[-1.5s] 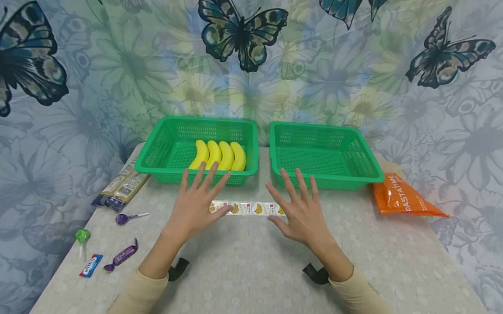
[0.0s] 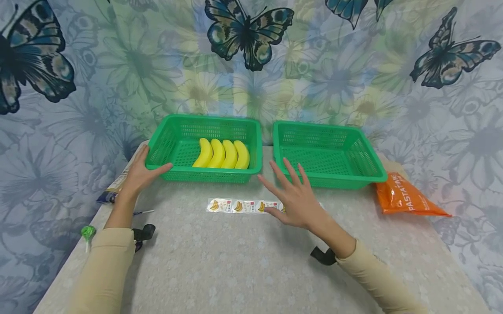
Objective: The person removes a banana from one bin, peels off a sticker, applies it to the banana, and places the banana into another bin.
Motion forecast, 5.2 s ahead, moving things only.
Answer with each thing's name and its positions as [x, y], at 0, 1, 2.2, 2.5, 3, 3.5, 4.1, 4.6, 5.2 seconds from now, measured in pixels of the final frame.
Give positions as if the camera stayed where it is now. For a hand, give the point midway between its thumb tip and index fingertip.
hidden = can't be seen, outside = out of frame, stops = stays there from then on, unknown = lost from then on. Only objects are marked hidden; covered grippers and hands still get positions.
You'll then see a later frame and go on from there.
yellow banana: [205, 153] [205, 153] [205, 153] [205, 153] [203, 154] [202, 156] [205, 152] [213, 145] [229, 140]
right hand: [255, 193] [210, 141] [194, 137] [197, 144] [198, 150] [195, 151] [199, 146] [207, 140] [224, 134]

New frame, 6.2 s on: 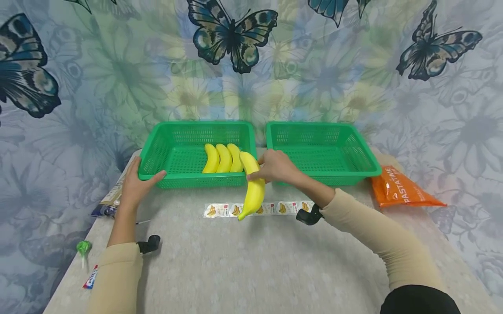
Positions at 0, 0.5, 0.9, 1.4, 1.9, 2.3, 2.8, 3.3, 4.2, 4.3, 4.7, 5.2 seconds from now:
yellow banana: [255, 185] [270, 219] [274, 244] [278, 251] stops
right hand: [247, 179] [260, 207] [264, 232] [268, 238] [268, 234] [268, 234] [268, 237] [267, 237] [267, 235] [266, 235] [267, 235] [253, 219]

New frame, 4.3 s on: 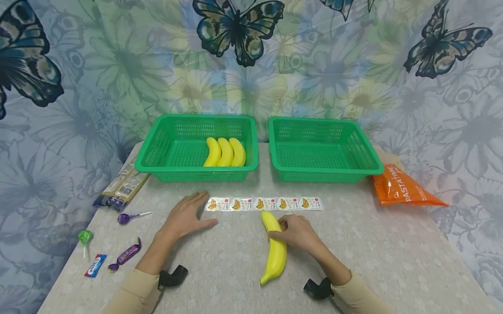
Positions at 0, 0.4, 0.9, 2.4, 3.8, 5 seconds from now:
white banana-print sticker: [218, 205] [218, 205] [218, 205] [218, 205] [217, 205] [237, 200]
right hand: [267, 230] [267, 230] [254, 214] [205, 205] [208, 200] [232, 193]

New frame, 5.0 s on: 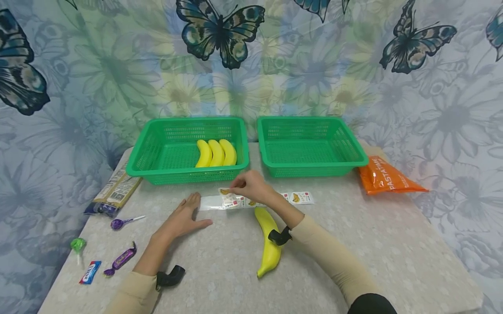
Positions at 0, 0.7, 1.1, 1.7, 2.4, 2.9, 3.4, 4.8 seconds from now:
white banana-print sticker: [229, 198] [248, 203] [257, 203] [266, 212] [270, 230] stops
left hand: [198, 207] [229, 210] [258, 226] [262, 231] unknown
right hand: [223, 191] [244, 194] [253, 195] [262, 204] [265, 222] [265, 223] [265, 224] [269, 231]

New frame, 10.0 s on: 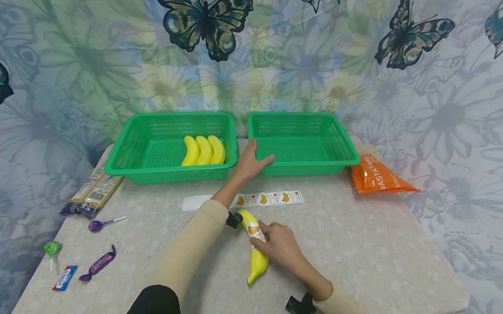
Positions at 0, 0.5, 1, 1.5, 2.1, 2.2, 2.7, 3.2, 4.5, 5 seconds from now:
yellow banana: [259, 243] [260, 244] [260, 244] [267, 238] [299, 199] [306, 179] [316, 135] [316, 132] hidden [321, 149]
white banana-print sticker: [255, 233] [256, 234] [256, 234] [264, 229] [294, 190] [301, 173] [312, 130] [313, 128] hidden [321, 149]
right hand: [249, 229] [249, 231] [248, 233] [257, 228] [288, 189] [295, 172] [306, 131] [308, 128] unknown

